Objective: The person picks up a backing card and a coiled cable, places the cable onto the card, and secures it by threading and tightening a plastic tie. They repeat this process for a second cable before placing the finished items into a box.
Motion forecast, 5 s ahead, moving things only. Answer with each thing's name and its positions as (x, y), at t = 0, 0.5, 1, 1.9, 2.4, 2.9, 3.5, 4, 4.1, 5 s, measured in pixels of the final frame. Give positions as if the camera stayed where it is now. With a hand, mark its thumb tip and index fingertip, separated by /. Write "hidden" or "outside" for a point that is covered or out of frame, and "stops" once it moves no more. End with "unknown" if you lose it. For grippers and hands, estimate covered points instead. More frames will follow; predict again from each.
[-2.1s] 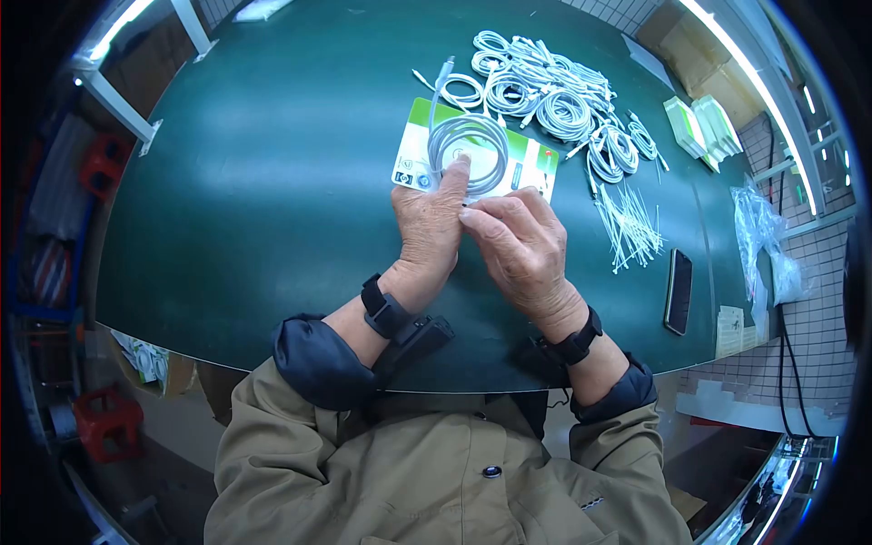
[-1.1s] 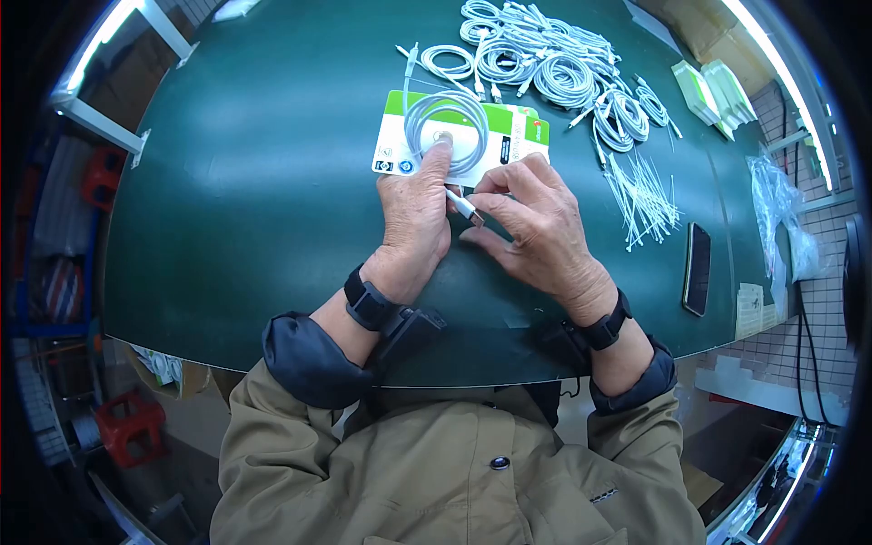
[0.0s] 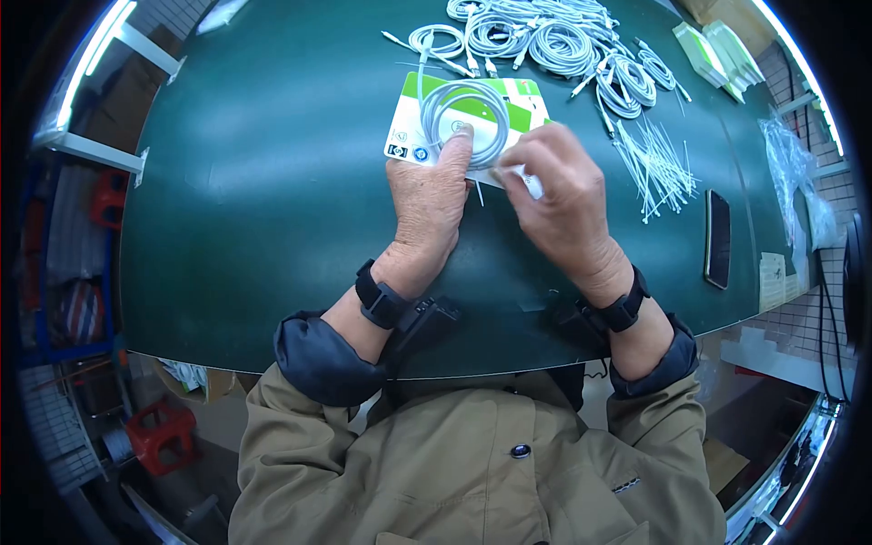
green and white backing card: (466, 131) (483, 132) (482, 126) (483, 121) (479, 117) (475, 112) (477, 113) (484, 117) (484, 116) (489, 128)
coiled white USB cable: (465, 125) (474, 126) (476, 123) (485, 116) (479, 116) (477, 118) (478, 119) (484, 127) (485, 127) (493, 130)
white plastic zip tie: (480, 192) (484, 193) (491, 193) (485, 196) (479, 209) (472, 208) (467, 216) (470, 222) (470, 222) (512, 144)
left hand: (471, 125)/(459, 112) (477, 133)/(465, 110) (477, 129)/(465, 112) (460, 132)/(451, 105) (461, 132)/(441, 99) (457, 128)/(451, 112) (458, 124)/(460, 117) (465, 133)/(459, 118) (465, 132)/(459, 118) (478, 147)/(473, 126)
right hand: (503, 174)/(510, 161) (490, 191)/(489, 180) (492, 186)/(492, 174) (489, 192)/(492, 174) (480, 207)/(492, 197) (474, 221)/(484, 210) (465, 243)/(474, 227) (472, 221)/(478, 202) (475, 219)/(479, 200) (491, 160)/(512, 152)

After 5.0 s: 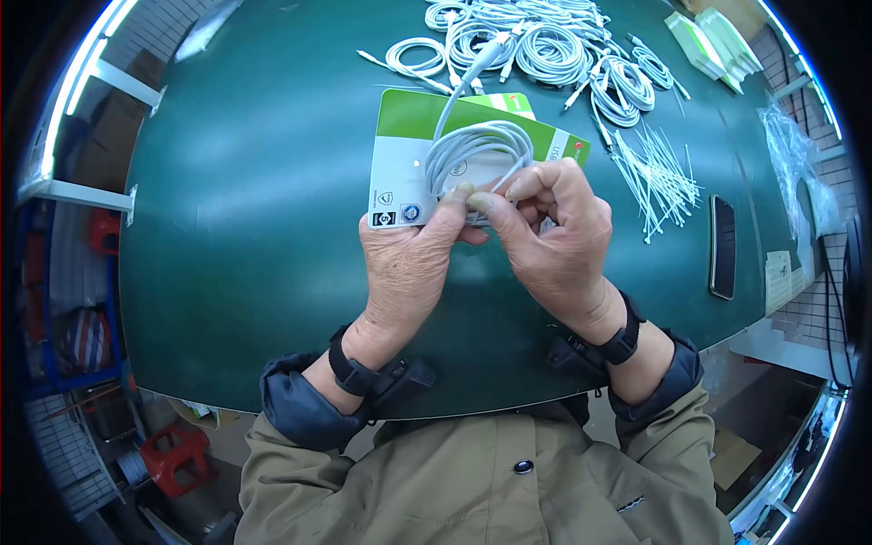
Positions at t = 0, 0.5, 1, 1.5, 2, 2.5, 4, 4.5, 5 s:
green and white backing card: (474, 165) (470, 164) (462, 162) (452, 158) (453, 159) (458, 161) (464, 165) (455, 167) (503, 183)
coiled white USB cable: (478, 168) (477, 173) (477, 173) (469, 170) (469, 171) (474, 172) (483, 176) (469, 174) (491, 197)
white plastic zip tie: (500, 184) (487, 165) (466, 231) (473, 240) (477, 240) (473, 243) (476, 228) (462, 219) (476, 241)
left hand: (462, 189)/(456, 163) (463, 186)/(461, 163) (454, 182)/(455, 166) (449, 183)/(448, 168) (452, 185)/(449, 169) (455, 189)/(447, 160) (460, 192)/(465, 173) (453, 185)/(452, 158) (473, 205)/(472, 169)
right hand: (477, 203)/(500, 194) (496, 204)/(479, 176) (497, 244)/(459, 219) (490, 240)/(471, 230) (496, 228)/(481, 218) (490, 228)/(477, 218) (488, 216)/(485, 214) (536, 170)/(534, 145) (560, 213)/(525, 188)

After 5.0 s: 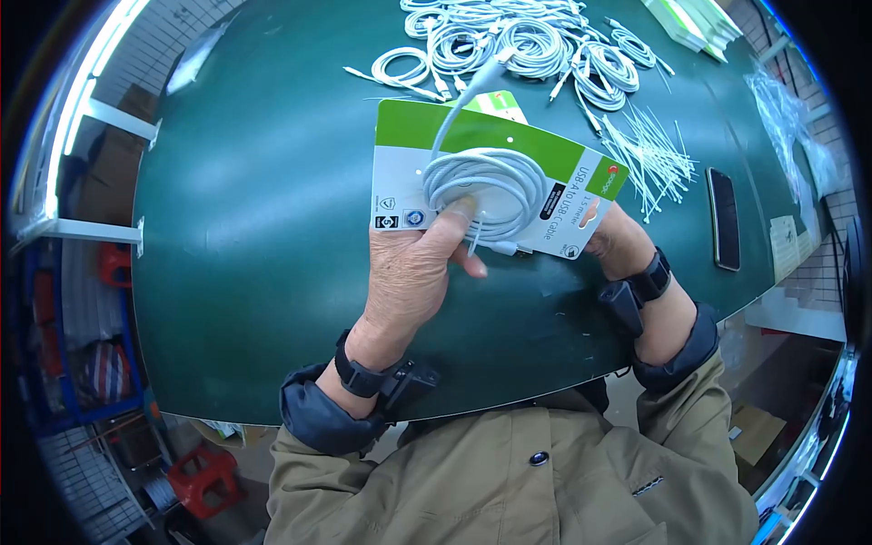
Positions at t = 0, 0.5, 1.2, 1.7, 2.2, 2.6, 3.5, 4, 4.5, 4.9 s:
green and white backing card: (493, 180) (507, 196) (499, 200) (511, 220) (477, 226) (472, 179) (487, 207) (492, 207) (499, 198) (489, 202)
coiled white USB cable: (484, 195) (509, 216) (515, 220) (520, 235) (470, 239) (470, 191) (479, 218) (490, 214) stops
white plastic zip tie: (474, 238) (486, 256) (496, 262) (492, 242) (487, 217) hidden hidden hidden (487, 172) (484, 171)
left hand: (466, 205)/(462, 170) (486, 212)/(488, 180) (491, 224)/(498, 191) (501, 242)/(507, 211) (469, 217)/(455, 223) (464, 204)/(464, 181) (459, 215)/(479, 165) (466, 211)/(483, 179) (467, 204)/(476, 196) (458, 213)/(472, 199)
right hand: (552, 203)/(517, 182) (554, 234)/(539, 207) (541, 220)/(533, 201) (504, 197)/(500, 198) (503, 191)/(505, 198) (526, 152)/(516, 149) (517, 200)/(506, 161) (523, 199)/(538, 181) (509, 222)/(524, 192) (511, 204)/(517, 189)

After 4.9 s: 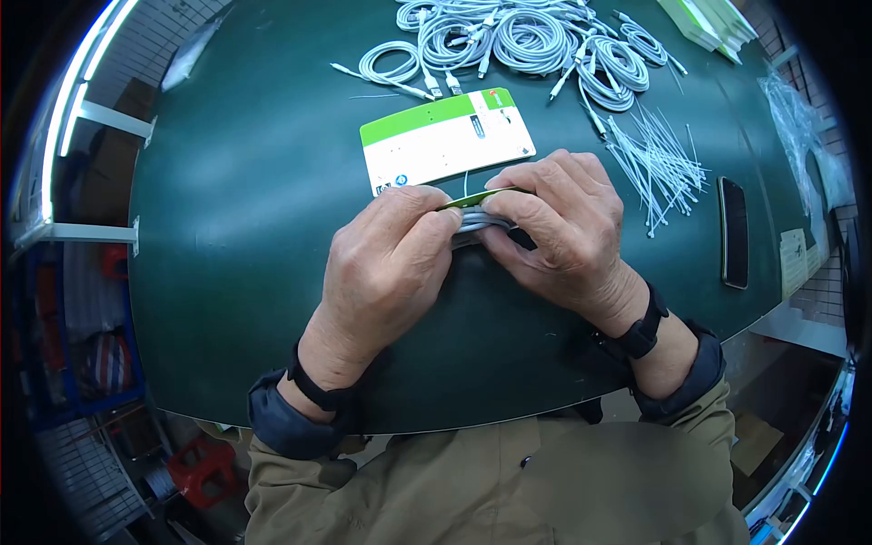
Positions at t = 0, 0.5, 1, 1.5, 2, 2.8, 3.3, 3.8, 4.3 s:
green and white backing card: (471, 218) (470, 212) (466, 211) (481, 208) (497, 220) (517, 231) (536, 261) (537, 265) (530, 261)
coiled white USB cable: (474, 225) (473, 219) (467, 220) (464, 221) (479, 234) (499, 246) (520, 268) (523, 271) (517, 268)
white plastic zip tie: (466, 184) (462, 180) (457, 181) (461, 185) (466, 190) (490, 199) (507, 222) (514, 226) (502, 221)
white plastic zip tie: hidden hidden hidden hidden hidden (638, 134) (622, 149) (576, 182) (530, 133)
left hand: (438, 229)/(450, 216) (438, 224)/(447, 208) (434, 224)/(444, 211) (423, 226)/(430, 216) (440, 237)/(445, 229) (455, 247)/(467, 240) (474, 267)/(489, 261) (477, 270)/(495, 265) (478, 269)/(487, 263)
right hand: (497, 219)/(502, 205) (497, 213)/(498, 198) (493, 213)/(489, 190) (587, 130)/(602, 104) (621, 172)/(630, 155) (639, 132)/(640, 132) (634, 99)/(633, 96) (574, 133)/(561, 128) (527, 163)/(518, 165)

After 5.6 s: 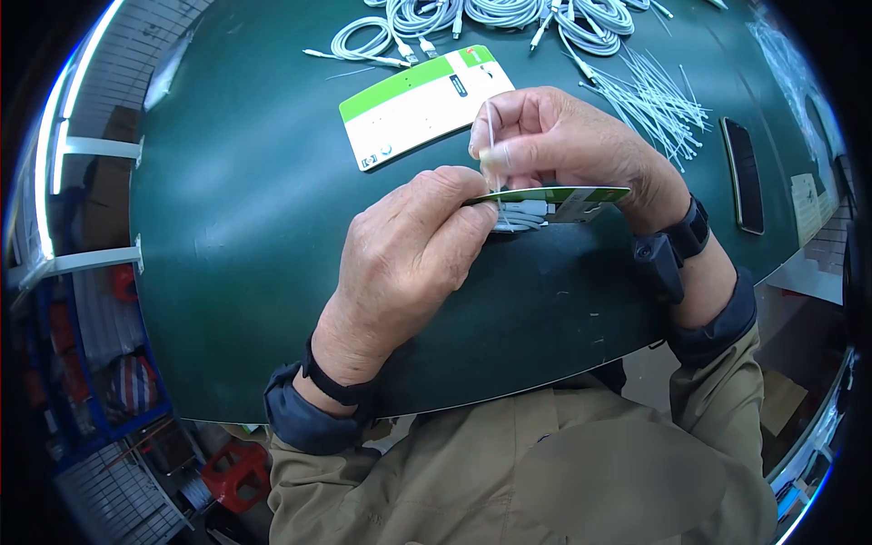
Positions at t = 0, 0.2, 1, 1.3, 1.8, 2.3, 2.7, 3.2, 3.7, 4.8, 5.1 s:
green and white backing card: (525, 208) (525, 208) (522, 212) (489, 210) (472, 221) (489, 238) (491, 239) (499, 247) (499, 249) (480, 237) (474, 233)
coiled white USB cable: (512, 218) (514, 217) (513, 224) (479, 225) (471, 223) (485, 239) (487, 239) (495, 246) (496, 248) (476, 238) (470, 235)
white plastic zip tie: (492, 153) (497, 188) (487, 166) (468, 154) (455, 154) (456, 158) (461, 165) (468, 175) (469, 172) (488, 242) (472, 222)
left hand: (470, 220)/(482, 210) (471, 221)/(482, 213) (472, 221)/(476, 221) (445, 217)/(451, 198) (440, 211)/(448, 188) (456, 221)/(462, 206) (457, 221)/(461, 208) (466, 227)/(472, 214) (469, 229)/(473, 217) (447, 218)/(462, 203) (434, 220)/(453, 200)
right hand: (485, 156)/(481, 165) (485, 150)/(474, 177) (487, 175)/(466, 161) (518, 109)/(498, 76) (485, 199)/(478, 168) (475, 183)/(458, 149) (467, 177)/(473, 169) (460, 167)/(465, 154) (458, 156)/(463, 146) (499, 230)/(464, 221) (490, 214)/(471, 203)

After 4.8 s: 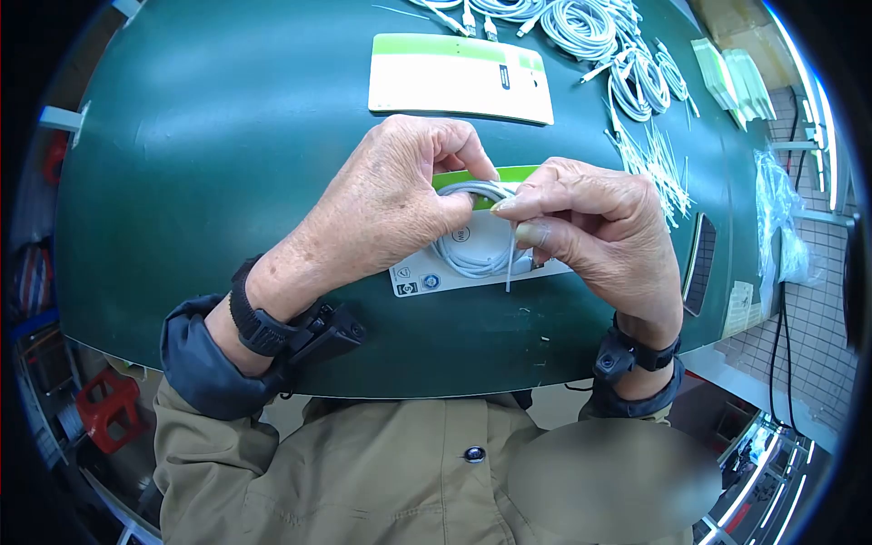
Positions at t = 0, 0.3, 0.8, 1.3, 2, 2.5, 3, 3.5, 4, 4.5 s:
green and white backing card: (486, 229) (483, 223) (474, 217) (475, 218) (481, 225) (528, 209) (521, 222) (516, 240) (539, 261) (501, 105)
coiled white USB cable: (481, 229) (479, 223) (471, 214) (471, 216) (473, 224) (494, 217) (492, 229) (497, 242) (523, 261) (471, 141)
white plastic zip tie: (512, 238) (501, 212) (492, 201) (493, 195) (482, 192) (481, 180) (490, 193) (512, 177) (502, 191) (431, 111)
left hand: (462, 197)/(479, 188) (448, 193)/(473, 182) (435, 180)/(461, 171) (438, 183)/(461, 173) (449, 192)/(470, 180) (456, 187)/(488, 162) (453, 199)/(487, 179) (453, 225)/(535, 200) (492, 263)/(534, 237) (449, 128)/(459, 60)
right hand: (523, 231)/(501, 208) (519, 212)/(514, 193) (503, 224)/(517, 222) (502, 215)/(517, 220) (487, 225)/(496, 221) (542, 196)/(536, 152) (538, 237)/(521, 177) (516, 184)/(535, 179) (528, 189)/(540, 189) (625, 109)/(581, 86)

